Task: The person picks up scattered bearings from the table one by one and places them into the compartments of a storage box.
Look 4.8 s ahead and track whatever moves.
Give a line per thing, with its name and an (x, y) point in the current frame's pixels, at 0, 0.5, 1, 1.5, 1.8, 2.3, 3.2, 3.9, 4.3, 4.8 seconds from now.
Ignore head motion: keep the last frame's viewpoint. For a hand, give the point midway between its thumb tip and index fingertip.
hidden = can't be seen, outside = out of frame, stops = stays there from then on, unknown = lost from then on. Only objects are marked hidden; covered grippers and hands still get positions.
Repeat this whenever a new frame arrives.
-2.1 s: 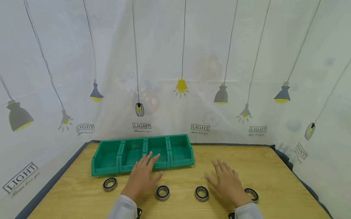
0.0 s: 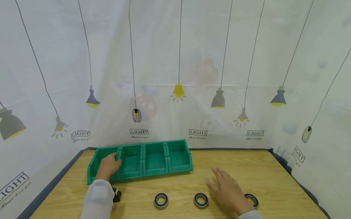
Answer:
green four-compartment storage box: (142, 161) (143, 161) (147, 161) (155, 160) (157, 160) (167, 160) (176, 161) (179, 161) stops
left hand: (121, 154) (122, 154) (126, 153) (134, 152) (137, 152) (146, 151) (155, 151) stops
right hand: (207, 171) (211, 172) (214, 171) (214, 172) (215, 173) (216, 174) (215, 176) (218, 185) (228, 188) (234, 192)

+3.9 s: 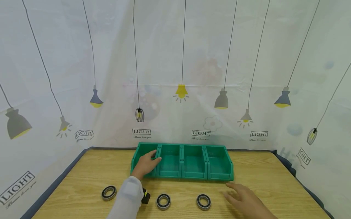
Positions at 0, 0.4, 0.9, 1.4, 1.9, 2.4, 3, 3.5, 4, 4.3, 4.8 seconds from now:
black and silver ball bearing: (255, 202) (255, 202) (255, 202) (254, 203) (253, 202) (254, 202) (251, 200) (245, 195) (239, 188) (237, 185) (233, 180)
right hand: (221, 186) (231, 189) (237, 193) (242, 198) (242, 197) (242, 198) (239, 195) (235, 188) (230, 182) (229, 180) (224, 174)

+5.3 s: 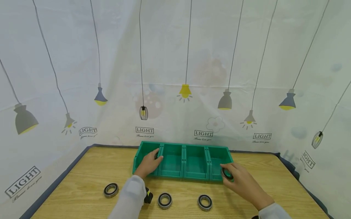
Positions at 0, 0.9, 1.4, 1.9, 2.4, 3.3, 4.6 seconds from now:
black and silver ball bearing: (228, 174) (221, 163) (219, 159) (216, 158) (215, 160) (215, 163) (214, 164)
right hand: (219, 168) (215, 159) (213, 156) (212, 156) (212, 158) (212, 160) (211, 160)

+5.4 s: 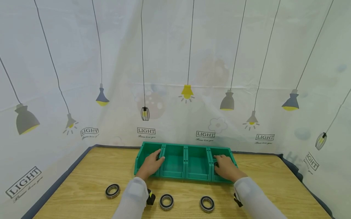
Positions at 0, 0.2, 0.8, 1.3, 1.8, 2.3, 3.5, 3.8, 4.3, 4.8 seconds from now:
right hand: (213, 159) (214, 159) (215, 162) (213, 163) (211, 170) (205, 185) (199, 201) (199, 201) (198, 200) (199, 198)

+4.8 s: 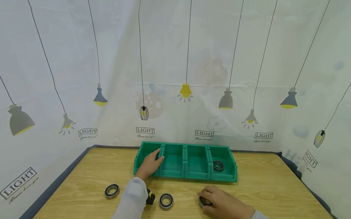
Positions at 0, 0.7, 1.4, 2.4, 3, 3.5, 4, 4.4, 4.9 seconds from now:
black and silver ball bearing: (206, 201) (205, 193) (203, 185) (201, 174) (197, 167) (196, 164) (194, 163) stops
right hand: (198, 197) (198, 189) (196, 182) (194, 172) (191, 164) (190, 161) stops

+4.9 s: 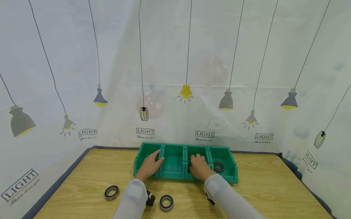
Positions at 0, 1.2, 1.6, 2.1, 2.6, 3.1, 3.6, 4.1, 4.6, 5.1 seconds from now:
black and silver ball bearing: (192, 164) (189, 169) (189, 169) (190, 169) (192, 171) stops
right hand: (190, 160) (190, 164) (190, 164) (191, 164) (190, 163) (190, 162) (194, 159) (204, 155) (208, 154) (208, 155)

